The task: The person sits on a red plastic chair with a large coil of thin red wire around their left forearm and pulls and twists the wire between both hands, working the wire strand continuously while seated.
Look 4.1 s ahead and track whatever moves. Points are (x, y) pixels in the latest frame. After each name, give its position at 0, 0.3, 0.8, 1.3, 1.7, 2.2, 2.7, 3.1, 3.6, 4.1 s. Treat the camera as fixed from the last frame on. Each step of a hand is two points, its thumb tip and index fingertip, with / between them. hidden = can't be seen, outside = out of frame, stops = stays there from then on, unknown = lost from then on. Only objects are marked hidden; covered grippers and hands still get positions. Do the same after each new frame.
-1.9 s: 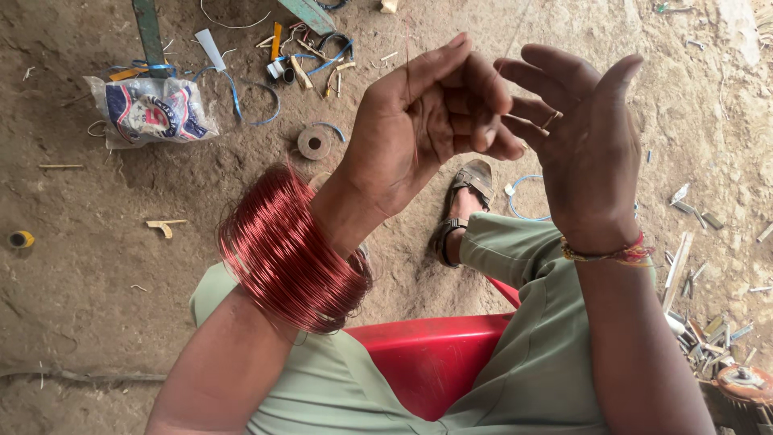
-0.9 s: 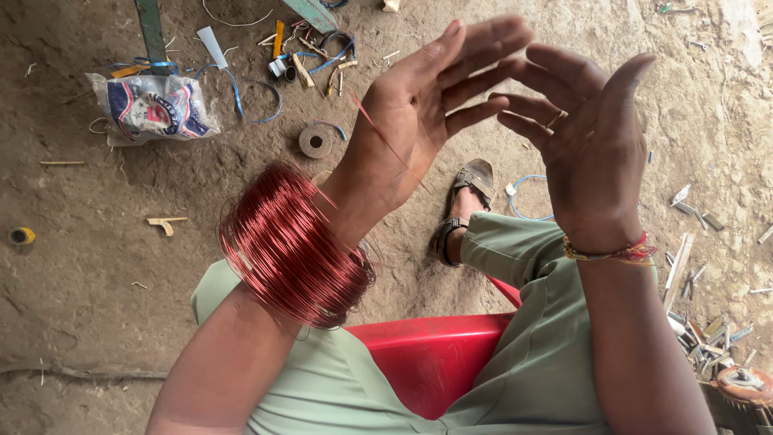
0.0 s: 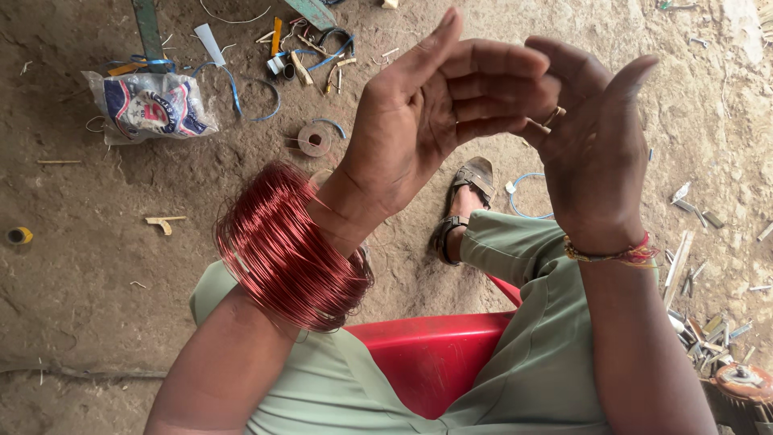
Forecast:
left hand: (436, 12)/(528, 74) (425, 4)/(540, 57) (439, 13)/(535, 66) (439, 17)/(535, 61) (440, 8)/(527, 74) (443, 11)/(529, 31) (452, 18)/(535, 64) (452, 20)/(524, 81) (454, 25)/(522, 77) (464, 28)/(516, 51)
right hand: (669, 61)/(536, 52) (670, 62)/(535, 60) (667, 63)/(535, 55) (672, 61)/(545, 45) (660, 68)/(547, 48) (646, 78)/(540, 42) (652, 65)/(535, 41) (632, 61)/(524, 44) (638, 59)/(521, 42) (629, 59)/(529, 46)

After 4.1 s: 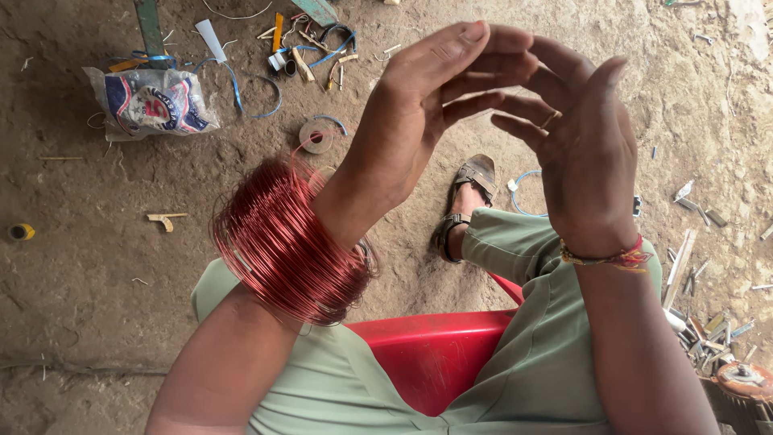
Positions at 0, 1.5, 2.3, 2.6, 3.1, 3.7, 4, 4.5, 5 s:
left hand: (467, 24)/(520, 47) (501, 53)/(550, 68) (481, 30)/(547, 61) (484, 35)/(552, 77) (490, 41)/(552, 77) (487, 42)/(549, 61) (484, 39)/(551, 71) (474, 29)/(543, 66) (474, 26)/(547, 57)
right hand: (634, 55)/(533, 42) (663, 65)/(551, 37) (651, 82)/(548, 37) (645, 89)/(551, 38) (643, 91)/(552, 34) (638, 91)/(549, 35) (624, 66)/(544, 38) (641, 80)/(544, 35) (644, 92)/(552, 38)

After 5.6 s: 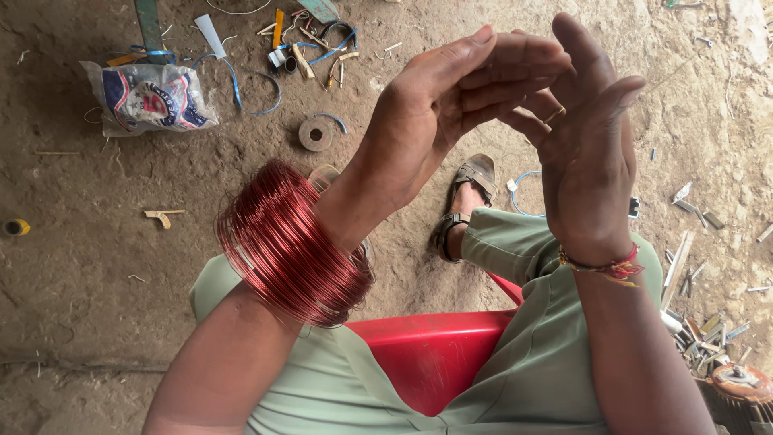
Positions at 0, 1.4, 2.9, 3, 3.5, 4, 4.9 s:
coil of thin red wire: (295, 244) (295, 244) (313, 260) (307, 262) (309, 258) (318, 256) (358, 199)
left hand: (473, 31)/(539, 62) (469, 29)/(542, 54) (540, 98)/(561, 49) (543, 116)/(570, 86) (527, 101)/(542, 72) (529, 94)/(531, 47) (462, 81)/outside
right hand: (643, 103)/(562, 34) (638, 91)/(556, 30) (661, 95)/(526, 45) (662, 88)/(522, 48) (633, 96)/(535, 35) (620, 91)/(539, 33) (582, 90)/(534, 34)

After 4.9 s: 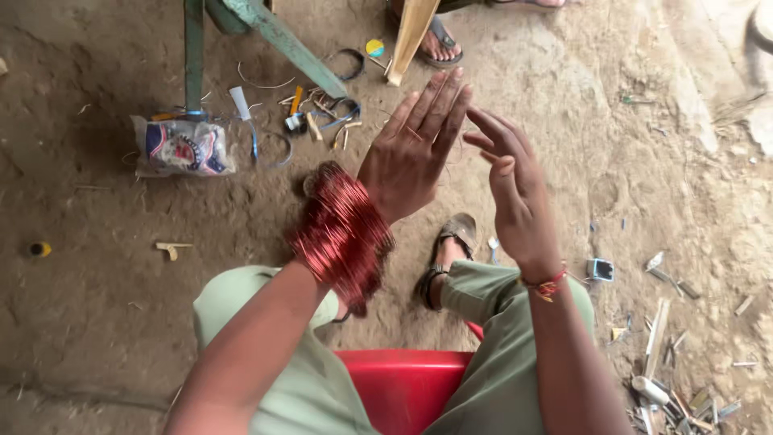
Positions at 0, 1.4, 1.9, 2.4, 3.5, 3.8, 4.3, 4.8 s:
coil of thin red wire: (341, 237) (328, 265) (325, 269) (326, 270) (330, 271) (330, 273) (328, 274) (321, 266)
left hand: (433, 148)/(463, 91) (445, 180)/(454, 114) (461, 205)/(462, 121) (449, 201)/(465, 121) (456, 190)/(463, 120) (451, 189)/(461, 119) (457, 194)/(460, 119) (452, 165)/(452, 114)
right hand: (504, 158)/(477, 117) (465, 174)/(475, 138) (475, 162)/(475, 134) (491, 166)/(474, 127) (456, 175)/(456, 139) (451, 177)/(456, 138) (446, 184)/(452, 147) (447, 207)/(436, 182)

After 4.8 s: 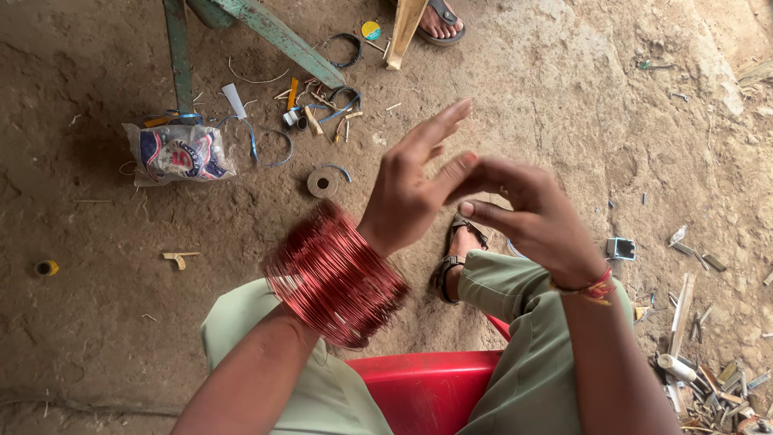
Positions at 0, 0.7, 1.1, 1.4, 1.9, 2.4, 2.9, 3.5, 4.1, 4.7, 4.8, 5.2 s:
coil of thin red wire: (336, 275) (340, 270) (329, 271) (325, 264) (340, 280) (327, 271) (322, 268) (324, 271) (329, 274) (326, 274) stops
left hand: (471, 158)/(467, 101) (461, 147)/(478, 129) (461, 138)/(498, 147) (453, 142)/(474, 154) (456, 155)/(469, 149) (451, 159)/(461, 164) (447, 156)/(457, 162) (448, 156)/(458, 164) (449, 156)/(460, 164) (447, 153)/(457, 155) stops
right hand: (467, 203)/(454, 177) (764, 139)/(743, 144) (600, 117)/(576, 117) (487, 169)/(474, 164) (475, 185)/(463, 170) (461, 197)/(455, 191) (456, 200)/(454, 192) (455, 199)/(454, 191) (457, 200)/(453, 190) (521, 149)/(512, 126) (533, 141)/(532, 116) (495, 147)/(498, 123)

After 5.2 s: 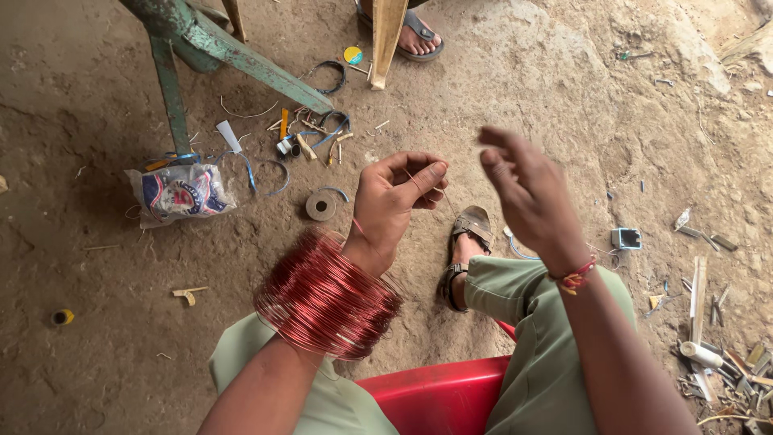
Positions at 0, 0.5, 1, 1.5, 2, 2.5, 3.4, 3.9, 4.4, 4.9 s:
coil of thin red wire: (326, 296) (320, 292) (318, 293) (331, 305) (350, 309) (344, 308) (342, 309) (338, 306) (335, 304) (343, 313)
left hand: (440, 167)/(445, 165) (457, 170)/(489, 163) (444, 162)/(480, 169) (461, 180)/(474, 166) (503, 237)/(464, 227) (505, 214)/(472, 137) (494, 206)/(476, 125) (490, 198)/(483, 128) (478, 181)/(467, 122) (493, 193)/(480, 137)
right hand: (482, 155)/(482, 130) (501, 141)/(503, 116) (502, 152)/(470, 137) (505, 143)/(481, 127) (519, 139)/(466, 163) (494, 152)/(488, 127) (496, 154)/(502, 117) (522, 144)/(504, 136) (503, 174)/(471, 182) (558, 147)/(501, 132)

